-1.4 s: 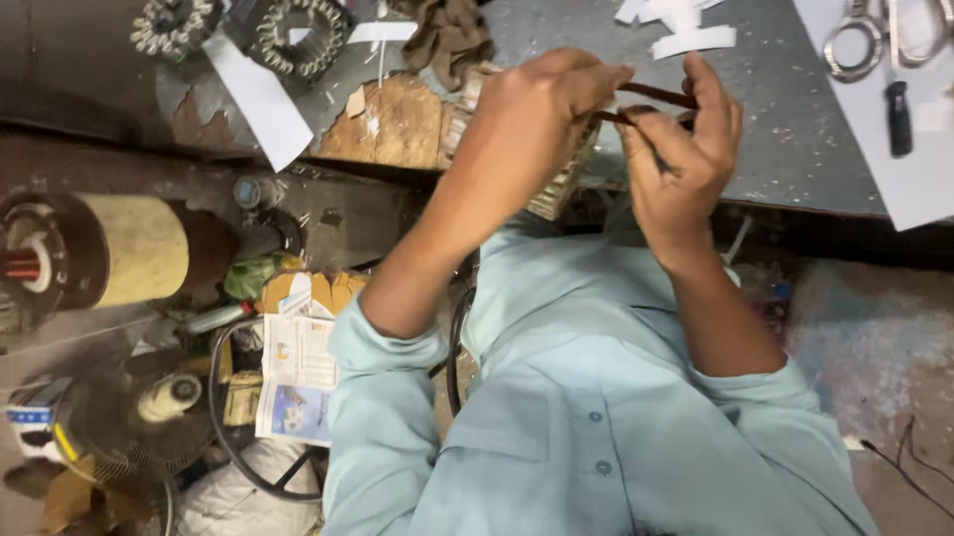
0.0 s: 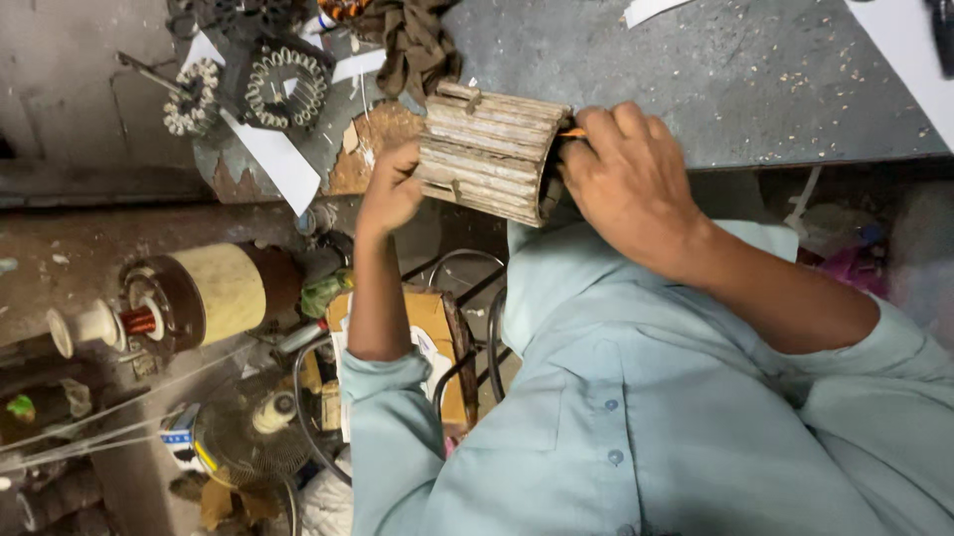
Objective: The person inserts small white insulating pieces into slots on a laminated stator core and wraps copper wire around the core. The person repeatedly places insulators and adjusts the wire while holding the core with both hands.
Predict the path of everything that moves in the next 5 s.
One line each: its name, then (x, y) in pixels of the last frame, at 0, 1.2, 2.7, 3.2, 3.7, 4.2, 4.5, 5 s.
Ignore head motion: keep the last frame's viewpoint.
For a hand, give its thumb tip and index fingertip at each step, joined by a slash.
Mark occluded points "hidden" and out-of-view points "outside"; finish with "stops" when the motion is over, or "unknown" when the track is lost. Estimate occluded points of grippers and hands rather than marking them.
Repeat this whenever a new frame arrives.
left hand: (430, 170)/(441, 164) (456, 149)/(450, 132) (468, 150)/(458, 132) (458, 159)/(456, 141) (450, 153)/(440, 154) (446, 158)/(449, 147) (462, 160)/(477, 132) (448, 153)/(442, 154)
right hand: (573, 171)/(580, 163) (550, 178)/(554, 154) (557, 167)/(552, 146) (559, 171)/(553, 152) (555, 170)/(550, 147) (561, 169)/(556, 146) (560, 171)/(555, 148) (552, 174)/(551, 151)

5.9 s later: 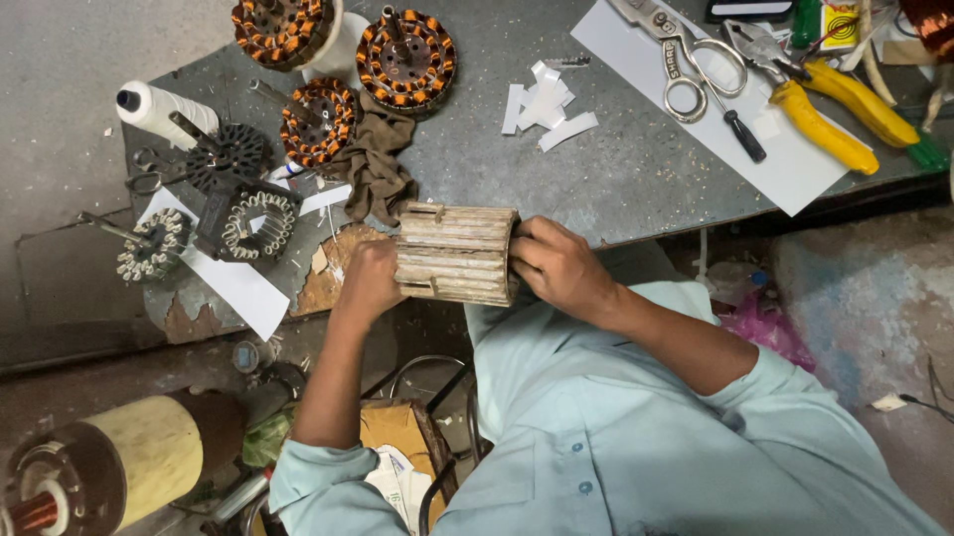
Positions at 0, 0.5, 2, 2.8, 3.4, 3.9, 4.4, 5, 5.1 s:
ribbed cylindrical metal stator: (455, 255) (456, 253) (421, 284) (417, 286) (426, 282) (472, 259) stops
copper wire coil: hidden hidden hidden (460, 289) (469, 282) (515, 258) hidden hidden hidden
left hand: (409, 268)/(405, 262) (431, 270)/(435, 238) (334, 296)/(343, 279) (326, 299)/(330, 278) (352, 300)/(352, 278) (353, 253)/(352, 241) (505, 216)/(457, 140) (496, 200)/(471, 138) (496, 201)/(475, 142)
right hand: (516, 265)/(507, 247) (516, 268)/(504, 247) (518, 284)/(504, 267) (509, 279)/(515, 277) (515, 279)/(507, 267) (709, 150)/(677, 136) unknown

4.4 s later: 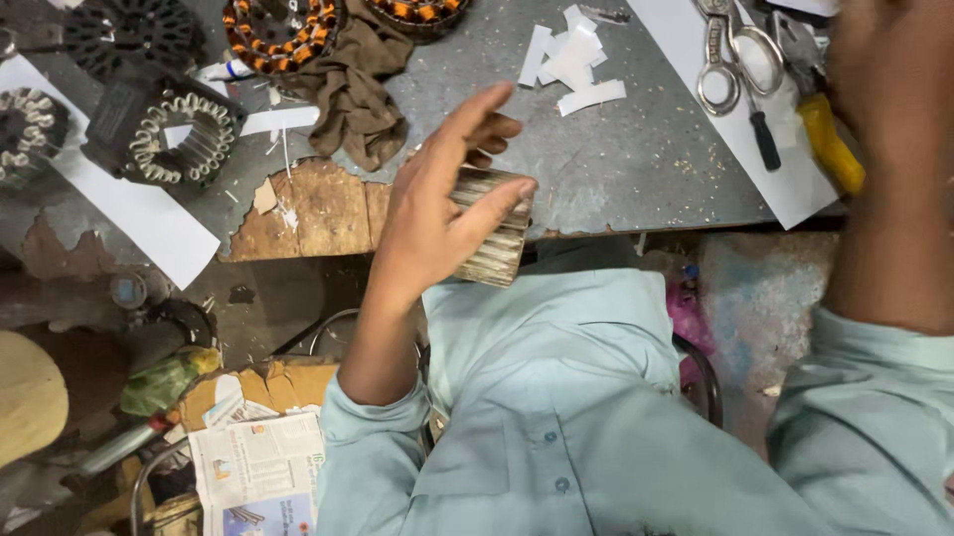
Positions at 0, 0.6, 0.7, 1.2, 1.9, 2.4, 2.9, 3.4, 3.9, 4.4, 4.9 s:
white insulating strip: (592, 97) (582, 97) (581, 98) (587, 89) (541, 162) (547, 165) (539, 171) (522, 156) (519, 173) (629, 178) (536, 247)
left hand: (531, 187)/(499, 85) (518, 166)/(504, 85) (518, 166)/(507, 91) (520, 167)/(514, 109) (500, 159)/(513, 133) (511, 159)/(518, 132) (502, 164)/(502, 122) (500, 168)/(504, 127) (501, 171)/(505, 157) (443, 198)/(439, 180) (332, 211)/(317, 180)

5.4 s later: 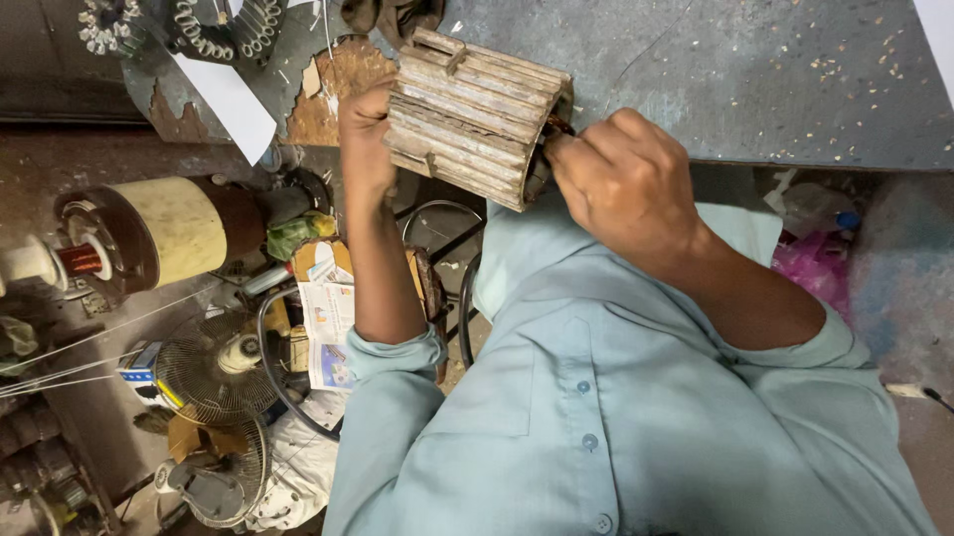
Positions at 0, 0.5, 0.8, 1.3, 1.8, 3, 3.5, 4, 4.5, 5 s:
ribbed cylindrical metal stator: (475, 119) (472, 121) (470, 121) (468, 122) (468, 118) (467, 115) (463, 118) (469, 106) (493, 69) (495, 84)
left hand: (415, 116)/(421, 104) (418, 116)/(423, 98) (430, 117)/(437, 91) (440, 111)/(450, 82) (445, 115)/(453, 91) (452, 103)/(459, 71) (448, 101)/(448, 59) (465, 97)/(472, 68) (475, 57)/(486, 21) (449, 96)/(455, 87)
right hand: (557, 157)/(561, 153) (546, 159)/(548, 140) (549, 154)/(554, 137) (553, 148)/(553, 131) (565, 149)/(561, 137) (544, 143)/(543, 134) (547, 136)/(556, 119) (547, 122)/(534, 98) (566, 80)/(549, 55) (575, 103)/(587, 80)

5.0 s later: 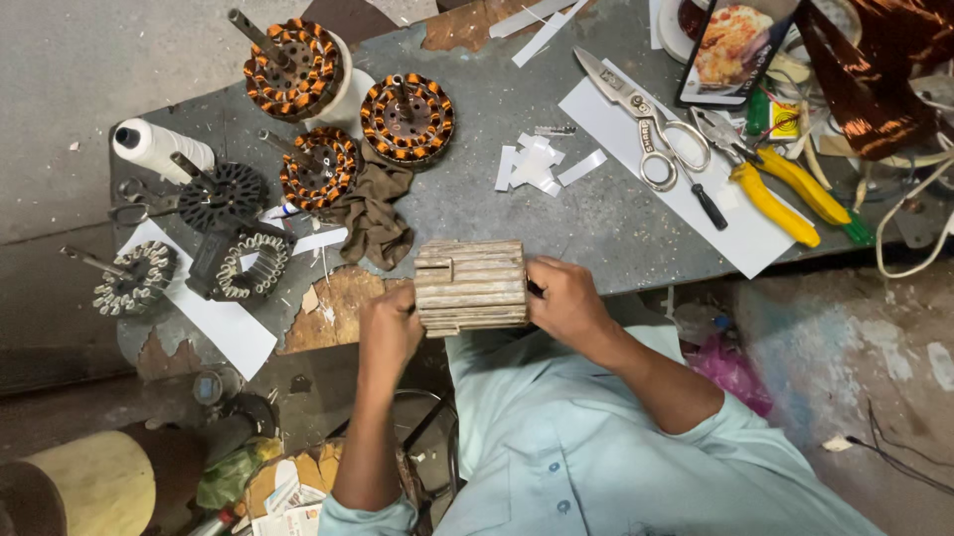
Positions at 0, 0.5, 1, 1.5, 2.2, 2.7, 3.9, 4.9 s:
copper wire coil: hidden hidden hidden hidden (536, 269) hidden (536, 272) (528, 289)
left hand: (424, 300)/(428, 293) (437, 305)/(431, 296) (437, 291)/(417, 264) (435, 283)/(413, 245) (450, 300)/(453, 284) (451, 300)/(453, 283) (446, 303)/(451, 285) (436, 312)/(438, 292)
right hand: (515, 288)/(518, 274) (522, 288)/(532, 263) (511, 272)/(504, 217) (508, 270)/(508, 212) (545, 285)/(537, 271) (544, 288)/(539, 276) (549, 286)/(540, 273) (543, 293)/(536, 280)

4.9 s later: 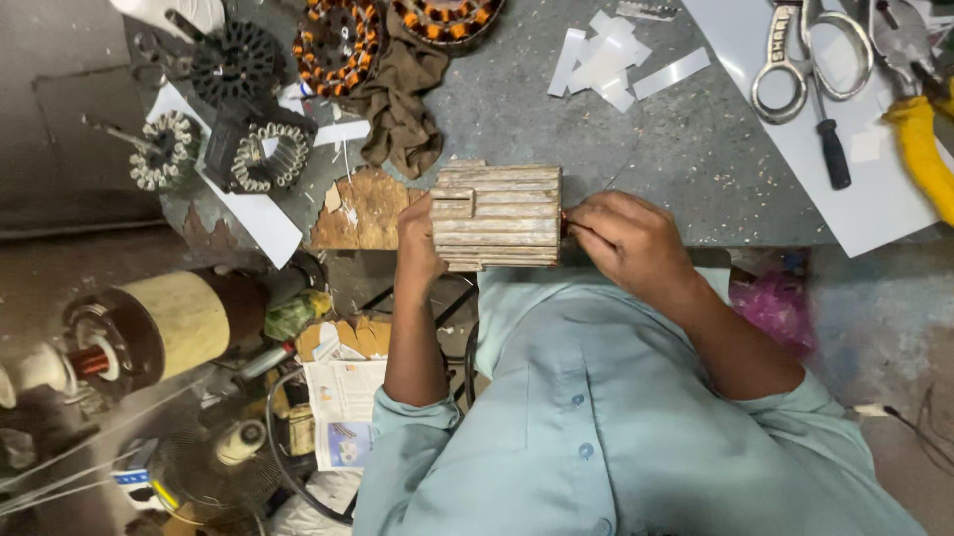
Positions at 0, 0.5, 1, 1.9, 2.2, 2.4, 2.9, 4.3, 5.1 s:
ribbed cylindrical metal stator: (496, 216) (480, 219) (472, 218) (494, 213) (496, 214) (495, 210) (499, 210) (487, 196) (486, 191)
left hand: (465, 223)/(469, 202) (449, 223)/(453, 208) (445, 222)/(446, 203) (464, 226)/(470, 218) (470, 225)/(473, 215) (467, 220)/(472, 209) (476, 218)/(480, 205) (467, 207)/(471, 188) (458, 193)/(465, 183)
right hand: (584, 227)/(579, 212) (587, 226)/(585, 209) (598, 231)/(602, 228) (555, 207)/(538, 188) (549, 215)/(538, 200) (551, 217)/(550, 208) (706, 254)/(699, 243) (549, 208)/(549, 201) (773, 61)/(797, 11)

